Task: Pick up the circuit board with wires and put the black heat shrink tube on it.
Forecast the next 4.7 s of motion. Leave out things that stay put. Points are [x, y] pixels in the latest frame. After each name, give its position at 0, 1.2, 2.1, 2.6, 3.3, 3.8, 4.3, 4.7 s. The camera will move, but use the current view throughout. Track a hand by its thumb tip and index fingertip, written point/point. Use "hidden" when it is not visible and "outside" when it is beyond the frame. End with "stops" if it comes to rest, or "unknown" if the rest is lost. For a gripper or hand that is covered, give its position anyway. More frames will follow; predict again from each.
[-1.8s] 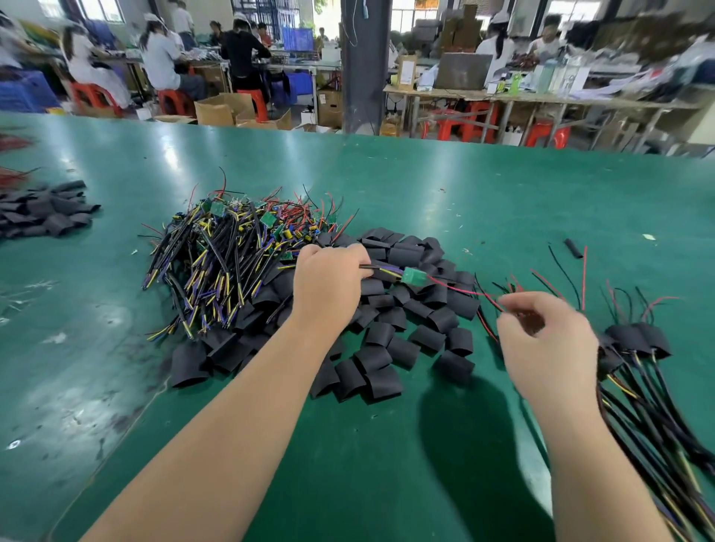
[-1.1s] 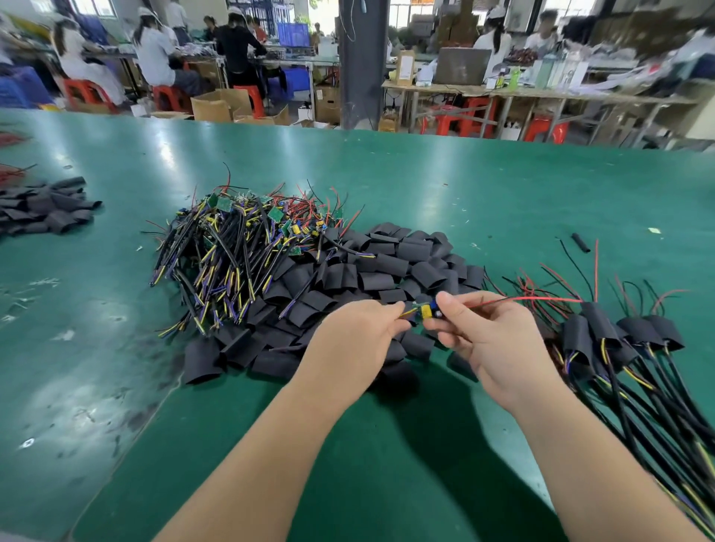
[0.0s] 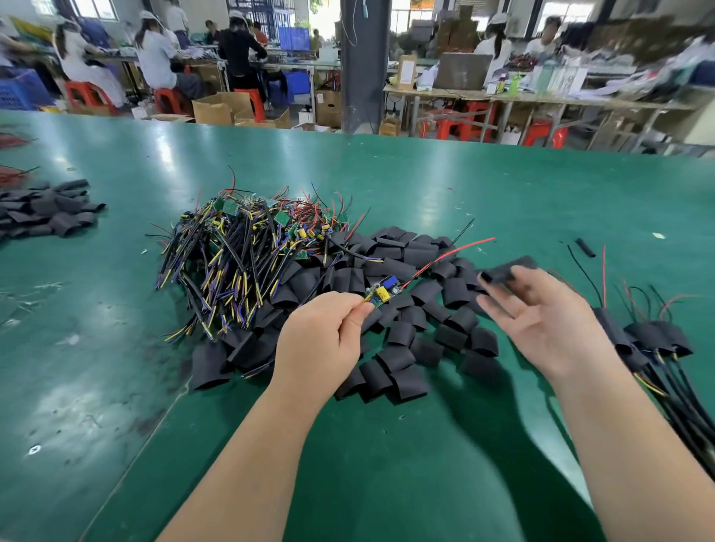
circuit board with wires: [385, 291] [409, 319] [418, 327] [503, 272] [541, 319] [547, 318] stops
black heat shrink tube: [508, 270] [530, 273] [421, 326] [503, 269] [541, 318] stops
circuit board with wires: hidden hidden hidden hidden hidden [486, 229] [453, 341] [457, 334]
left hand: [360, 301]/[360, 310] [385, 320]/[385, 328] [388, 333]/[394, 340] [375, 302]/[378, 303] [361, 254]/[360, 244] [423, 343]/[416, 348] [393, 366]/[371, 348] [444, 345]/[429, 331]
right hand: [506, 279]/[513, 277] [545, 271]/[537, 277] [414, 350]/[414, 312] [499, 273]/[514, 261] [534, 314]/[534, 289] [488, 295]/[461, 294] [448, 313]/[438, 323] [465, 306]/[444, 318]

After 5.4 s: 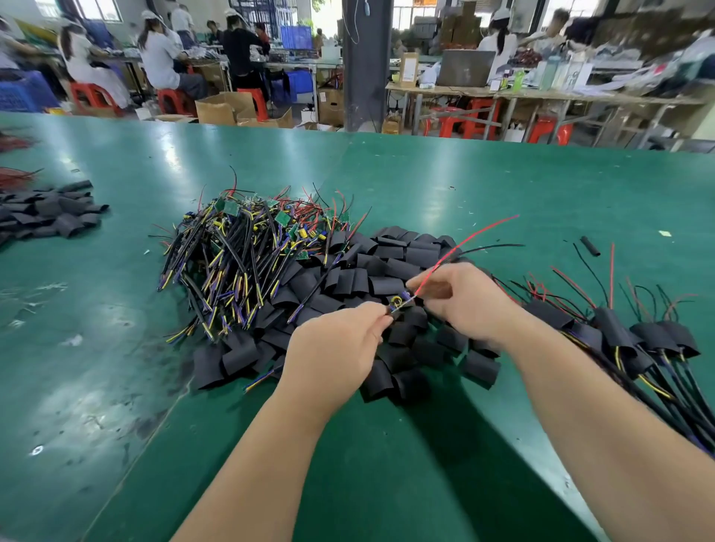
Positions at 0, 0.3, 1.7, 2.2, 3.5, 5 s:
circuit board with wires: [400, 304] [385, 297] [412, 306] [420, 324] [435, 325] [427, 322]
black heat shrink tube: hidden hidden [554, 280] [571, 273] [472, 309] [433, 320]
left hand: [386, 314]/[384, 316] [369, 312]/[371, 315] [388, 319]/[391, 321] [392, 331]/[398, 332] [406, 328]/[407, 326] [400, 329]/[402, 330]
right hand: [435, 301]/[407, 290] [380, 288]/[373, 269] [583, 273]/[552, 266] [602, 267]/[572, 255] [466, 307]/[456, 303] [431, 327]/[431, 304]

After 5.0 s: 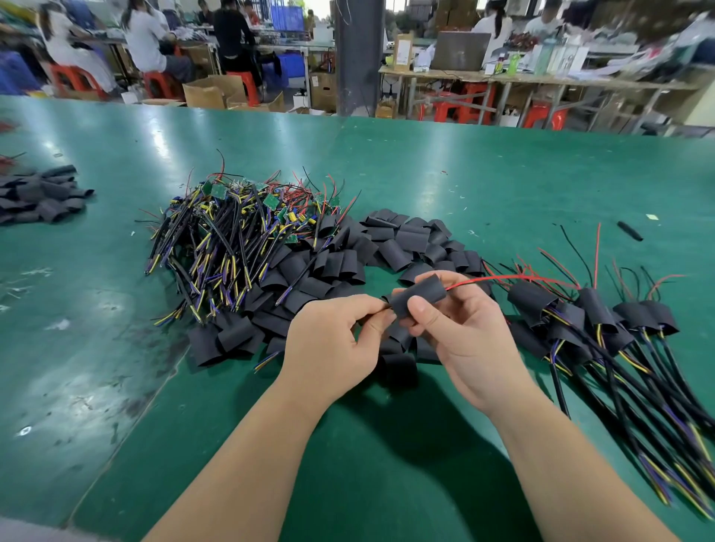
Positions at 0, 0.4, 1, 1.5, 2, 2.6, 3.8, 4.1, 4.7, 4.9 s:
circuit board with wires: [411, 300] [411, 302] [407, 303] [400, 303] [405, 308] [503, 260] [573, 298] stops
black heat shrink tube: [417, 297] [417, 301] [417, 302] [413, 302] [410, 305] [502, 258] [572, 296] stops
circuit board with wires: hidden hidden hidden hidden hidden hidden [440, 288] [421, 297] [341, 271] [344, 274]
left hand: [386, 308]/[389, 310] [395, 302]/[390, 326] [398, 308]/[406, 325] [387, 304]/[390, 325] [385, 310]/[386, 322] [336, 268]/[338, 288] [350, 307]/[352, 294] [396, 296]/[403, 278] [310, 285]/[319, 290] [313, 291]/[322, 292]
right hand: [415, 305]/[417, 283] [418, 285]/[412, 297] [425, 281]/[406, 300] [420, 286]/[407, 298] [407, 294]/[399, 302] [497, 264]/[502, 261] [451, 285]/[450, 279] [426, 291]/[427, 288] [374, 313]/[360, 279] [370, 313]/[363, 272]

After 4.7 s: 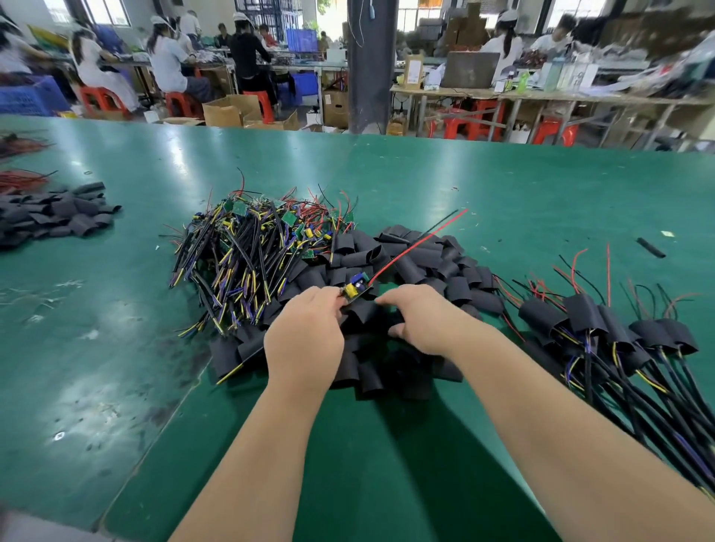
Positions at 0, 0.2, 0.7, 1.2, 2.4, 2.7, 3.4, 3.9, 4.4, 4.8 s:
circuit board with wires: [356, 286] [359, 290] [360, 286] [364, 290] [375, 300] [388, 308] [391, 309] [411, 317] [413, 319] [412, 323]
black heat shrink tube: hidden hidden hidden hidden [483, 295] [533, 277] [514, 284] [453, 302] [452, 310] [447, 311]
left hand: [326, 300]/[335, 305] [330, 306]/[338, 307] [327, 305]/[340, 304] [335, 301]/[342, 308] [338, 317]/[358, 308] [353, 318]/[371, 312] [358, 316]/[371, 319] [372, 331]/[388, 331] [376, 334]/[385, 339] [376, 338]/[385, 339]
right hand: [388, 327]/[374, 294] [384, 328]/[377, 288] [403, 319]/[416, 293] [364, 315]/[377, 305] [485, 285]/[483, 280] [556, 264]/[520, 260] [511, 278]/[517, 259] [452, 309]/[446, 288] [452, 311]/[445, 300] [439, 310]/[440, 302]

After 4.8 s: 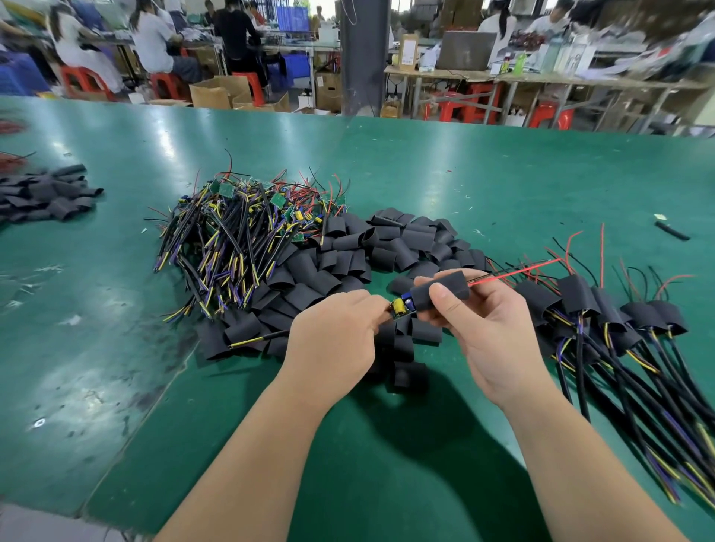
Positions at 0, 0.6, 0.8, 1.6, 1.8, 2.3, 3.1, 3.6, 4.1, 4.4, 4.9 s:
circuit board with wires: [404, 305] [404, 309] [406, 306] [408, 306] [476, 265] [569, 287] hidden hidden hidden hidden hidden
black heat shrink tube: [439, 292] [439, 296] [443, 295] [412, 305] [479, 264] [570, 286] hidden hidden hidden hidden hidden
circuit board with wires: hidden hidden hidden hidden hidden hidden hidden [461, 285] [425, 302] [405, 307] [377, 282]
left hand: [367, 320]/[377, 321] [370, 321]/[381, 323] [368, 320]/[384, 322] [373, 306]/[379, 258] [391, 293]/[374, 256] [289, 255]/[294, 239] [308, 197]/[316, 216] [315, 342]/[323, 351] [410, 311]/[398, 330] [388, 318]/[393, 317] [364, 296]/[363, 302]
right hand: [431, 290]/[433, 283] [438, 299]/[432, 281] [443, 297]/[432, 287] [397, 311]/[412, 259] [468, 267]/[497, 254] [541, 282]/[556, 252] [503, 290]/[489, 274] [476, 270]/[450, 255] [426, 310]/[426, 290] [422, 315]/[420, 278] [393, 278]/[397, 255]

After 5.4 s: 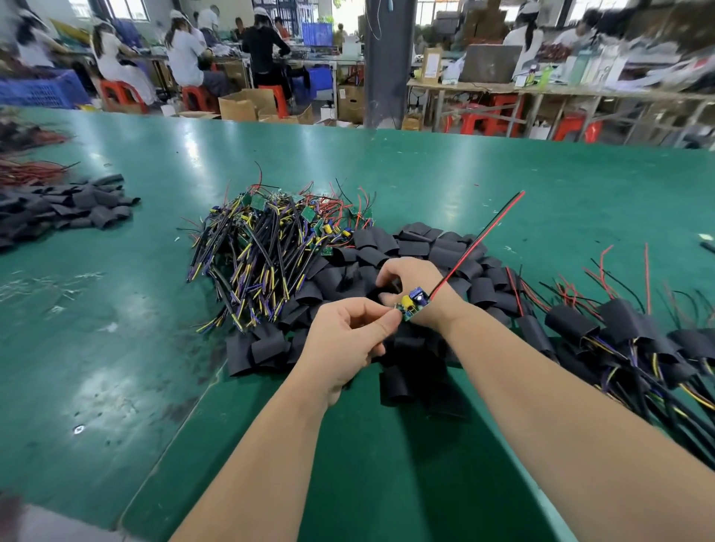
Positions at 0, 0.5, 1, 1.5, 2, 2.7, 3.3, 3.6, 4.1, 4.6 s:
circuit board with wires: [412, 303] [413, 302] [417, 309] [426, 325] [433, 339] [431, 322] [430, 332] [434, 324] [434, 328] [444, 323]
black heat shrink tube: hidden hidden [468, 347] [545, 289] [603, 279] [472, 324] [453, 327] [453, 322] stops
left hand: [397, 316]/[397, 323] [398, 314]/[401, 326] [399, 320]/[403, 331] [404, 333]/[406, 343] [414, 347]/[413, 353] [405, 327]/[406, 337] [414, 338]/[413, 339] [417, 323]/[420, 307] [412, 325]/[422, 319] [416, 316]/[429, 314]
right hand: [385, 295]/[378, 284] [423, 303]/[425, 272] [459, 357]/[477, 352] [568, 283]/[558, 279] [643, 271]/[610, 267] [471, 329]/[469, 308] [443, 332]/[447, 308] [457, 314]/[454, 326] [474, 305]/[449, 319] [469, 312]/[461, 326]

